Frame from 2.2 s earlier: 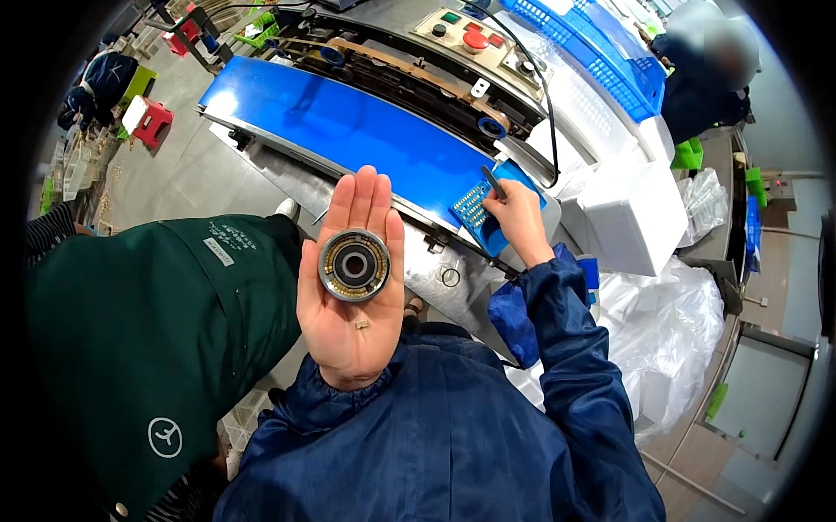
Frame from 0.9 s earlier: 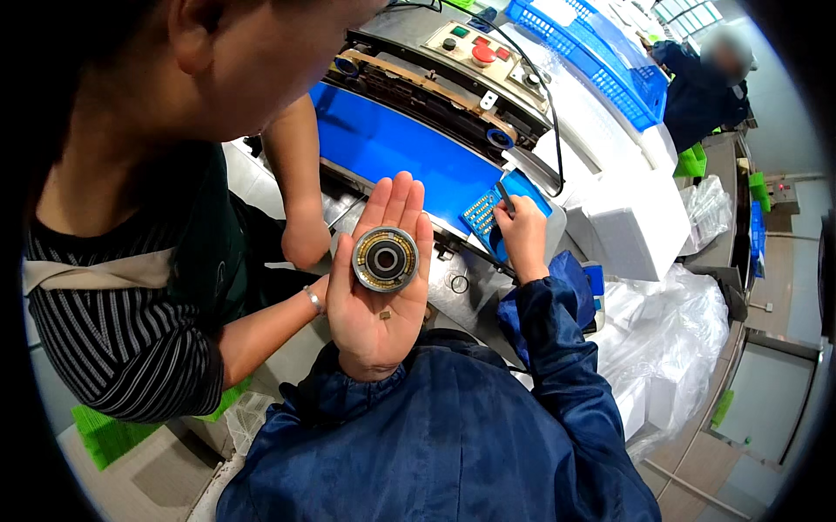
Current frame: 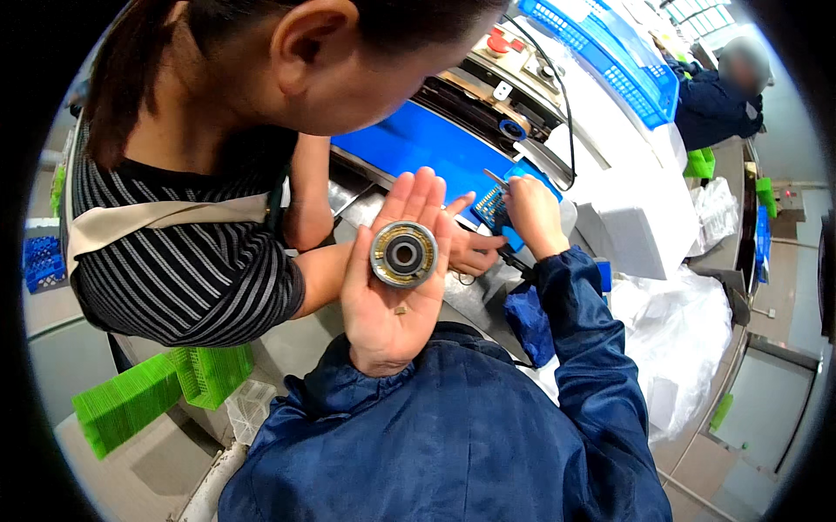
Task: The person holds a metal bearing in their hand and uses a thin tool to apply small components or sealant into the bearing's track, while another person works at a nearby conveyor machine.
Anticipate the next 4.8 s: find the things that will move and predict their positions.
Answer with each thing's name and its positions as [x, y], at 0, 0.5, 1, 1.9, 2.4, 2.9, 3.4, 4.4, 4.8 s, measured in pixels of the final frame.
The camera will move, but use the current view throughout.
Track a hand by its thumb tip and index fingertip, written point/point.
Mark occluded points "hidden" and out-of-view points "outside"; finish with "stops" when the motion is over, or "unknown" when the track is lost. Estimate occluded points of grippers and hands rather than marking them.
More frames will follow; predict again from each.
round metal bearing wheel: [404, 254] [426, 238] [462, 200] [503, 209] [535, 233] [502, 238] [396, 279] hidden hidden
metal tweezers: [498, 181] [542, 172] [481, 346] [470, 316] [478, 321] [655, 280] [558, 199] [473, 148] [465, 147]
small brass piece: [401, 309] [410, 288] hidden hidden hidden hidden hidden hidden hidden
left hand: [362, 219]/[409, 175] [391, 202]/[442, 164] [412, 158]/[476, 108] [452, 161]/[509, 115] [492, 181]/[550, 148] [474, 193]/[540, 167] [366, 236]/[422, 194] unknown
right hand: [510, 195]/[514, 194] [529, 186]/[537, 187] [488, 319]/[482, 298] [511, 298]/[502, 277] [532, 314]/[529, 301] [620, 273]/[612, 270] [534, 207]/[532, 210] [471, 158]/[479, 161] [467, 158]/[477, 162]

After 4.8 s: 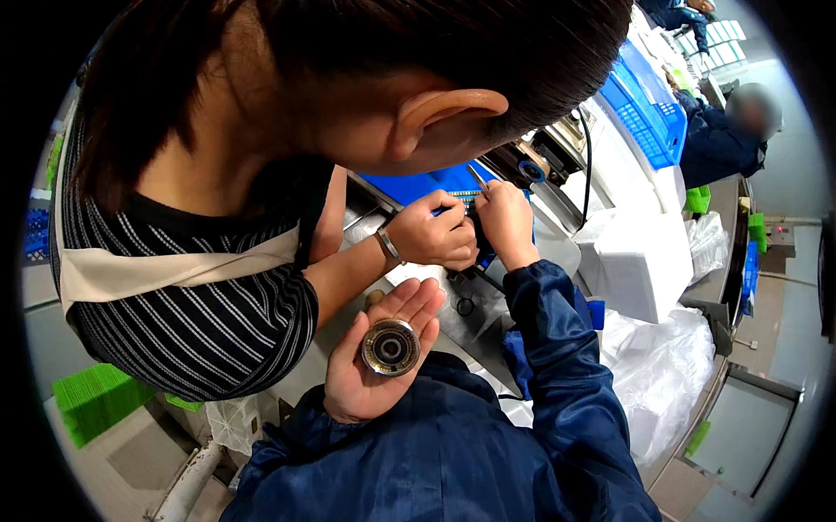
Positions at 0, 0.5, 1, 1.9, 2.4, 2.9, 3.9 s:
round metal bearing wheel: hidden hidden hidden [402, 339] [399, 337] [399, 338] [491, 345]
metal tweezers: [479, 181] [554, 191] [559, 269] [520, 226] [516, 226] [512, 225] [587, 322]
right hand: [481, 193]/[490, 198] [549, 196]/[536, 196] [563, 261]/[548, 259] [495, 221]/[496, 216] [490, 225]/[492, 219] [486, 225]/[486, 217] [560, 320]/[563, 311]

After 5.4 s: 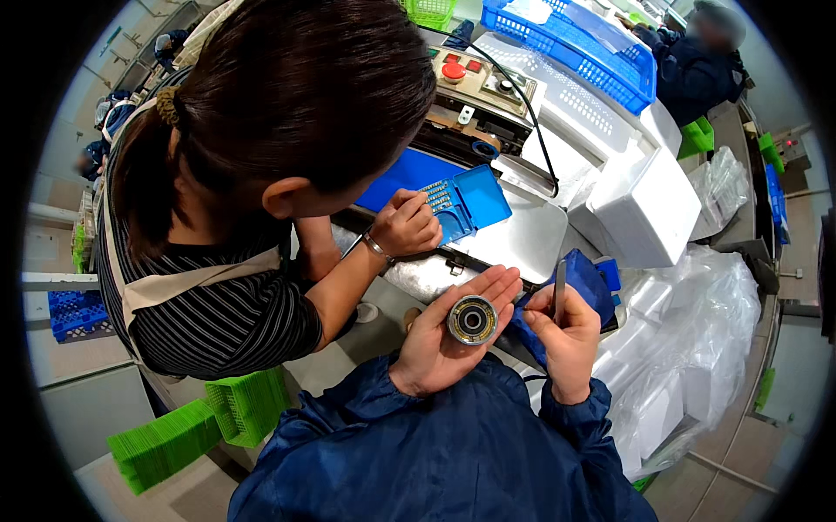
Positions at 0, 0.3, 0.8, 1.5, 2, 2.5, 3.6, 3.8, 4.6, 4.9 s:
round metal bearing wheel: [472, 320] [473, 308] [475, 287] [488, 272] [490, 275] [492, 277] [487, 272] [488, 278] [502, 279] [507, 277]
metal tweezers: [560, 291] [560, 290] [552, 292] [520, 304] [511, 309] [506, 310] [659, 361] [618, 337] [557, 310] [551, 302]
right hand: [527, 311]/[533, 305] [526, 314]/[534, 309] [515, 310]/[526, 302] [498, 315]/[513, 314] [497, 323]/[509, 314] [498, 319]/[516, 321] [633, 358]/[601, 354] [559, 323]/[572, 293] [509, 327]/[527, 264] [506, 321]/[529, 257]

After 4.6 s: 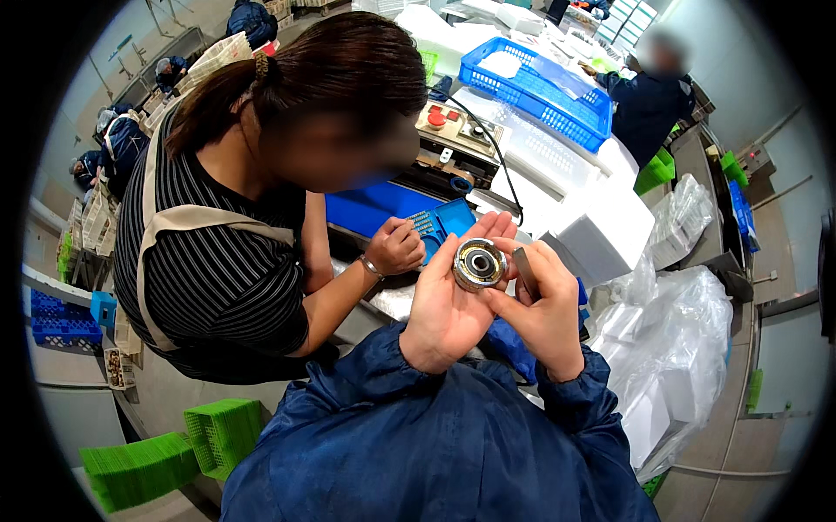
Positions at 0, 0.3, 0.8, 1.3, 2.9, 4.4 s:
round metal bearing wheel: [479, 264] [483, 261] [487, 263] [471, 260] [400, 285] hidden
metal tweezers: [525, 274] [519, 269] [520, 263] [551, 263] [571, 291] [469, 239]
left hand: [450, 233]/[493, 215] [453, 231]/[497, 213] [457, 233]/[496, 213] [451, 229]/[495, 215] [377, 257]/[411, 230] unknown
right hand: [489, 295]/[498, 240] [486, 290]/[498, 234] [486, 287]/[511, 226] [508, 279]/[521, 243] [579, 289]/[551, 284] [449, 238]/[449, 234]

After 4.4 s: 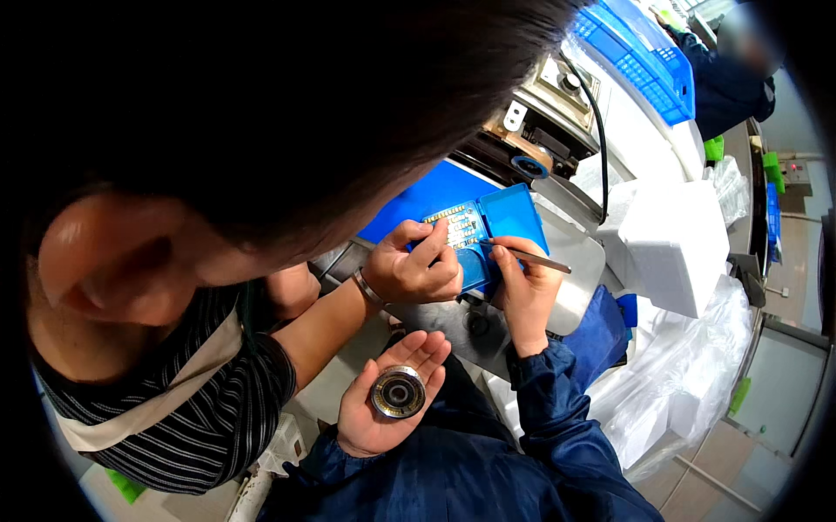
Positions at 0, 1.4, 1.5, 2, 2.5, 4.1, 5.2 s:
round metal bearing wheel: hidden [398, 391] [400, 390] [412, 384] [425, 378] [513, 363] [533, 369]
metal tweezers: [528, 257] [497, 232] [491, 231] [478, 232] [542, 278] [567, 447] [574, 450]
small brass piece: hidden [477, 239] [477, 239] [481, 269] [487, 311] hidden hidden
right hand: [498, 249]/[498, 242] [490, 246]/[495, 239] [488, 244]/[494, 237] [486, 242]/[490, 235] [495, 305]/[495, 295] [542, 451]/[560, 445] [561, 450]/[576, 444]

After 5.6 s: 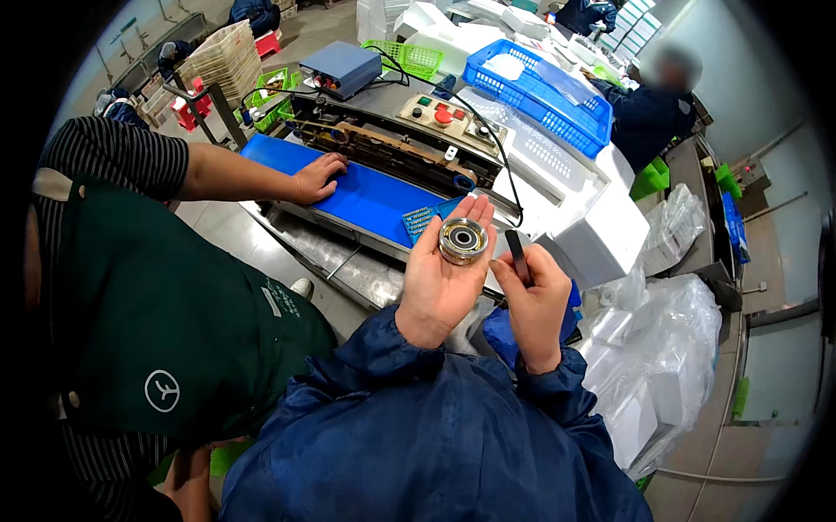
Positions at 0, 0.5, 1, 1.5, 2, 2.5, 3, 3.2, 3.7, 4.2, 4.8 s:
round metal bearing wheel: [464, 240] [461, 238] [458, 240] [454, 244] [449, 242] [446, 233] [452, 228] stops
metal tweezers: [519, 258] [492, 310] [481, 316] [482, 321] [483, 323] [471, 308] [468, 302] [471, 303] [479, 311] [468, 311] [466, 314]
left hand: [435, 215]/[471, 199] [438, 214]/[478, 199] [438, 215]/[485, 201] [436, 218]/[482, 204] [431, 217]/[474, 204] [425, 211]/[466, 198] [424, 206]/[462, 188] [426, 207]/[463, 188] [425, 208]/[462, 190] [417, 206]/[451, 186] [411, 210]/[448, 187]
right hand: [492, 264]/[505, 263] [471, 319]/[484, 267] [465, 343]/[474, 272] [463, 345]/[474, 278] [469, 347]/[476, 275] [457, 333]/[466, 264] [456, 329]/[464, 257] [457, 329]/[463, 256] [467, 341]/[469, 263] [456, 337]/[461, 264] [452, 345]/[454, 260]

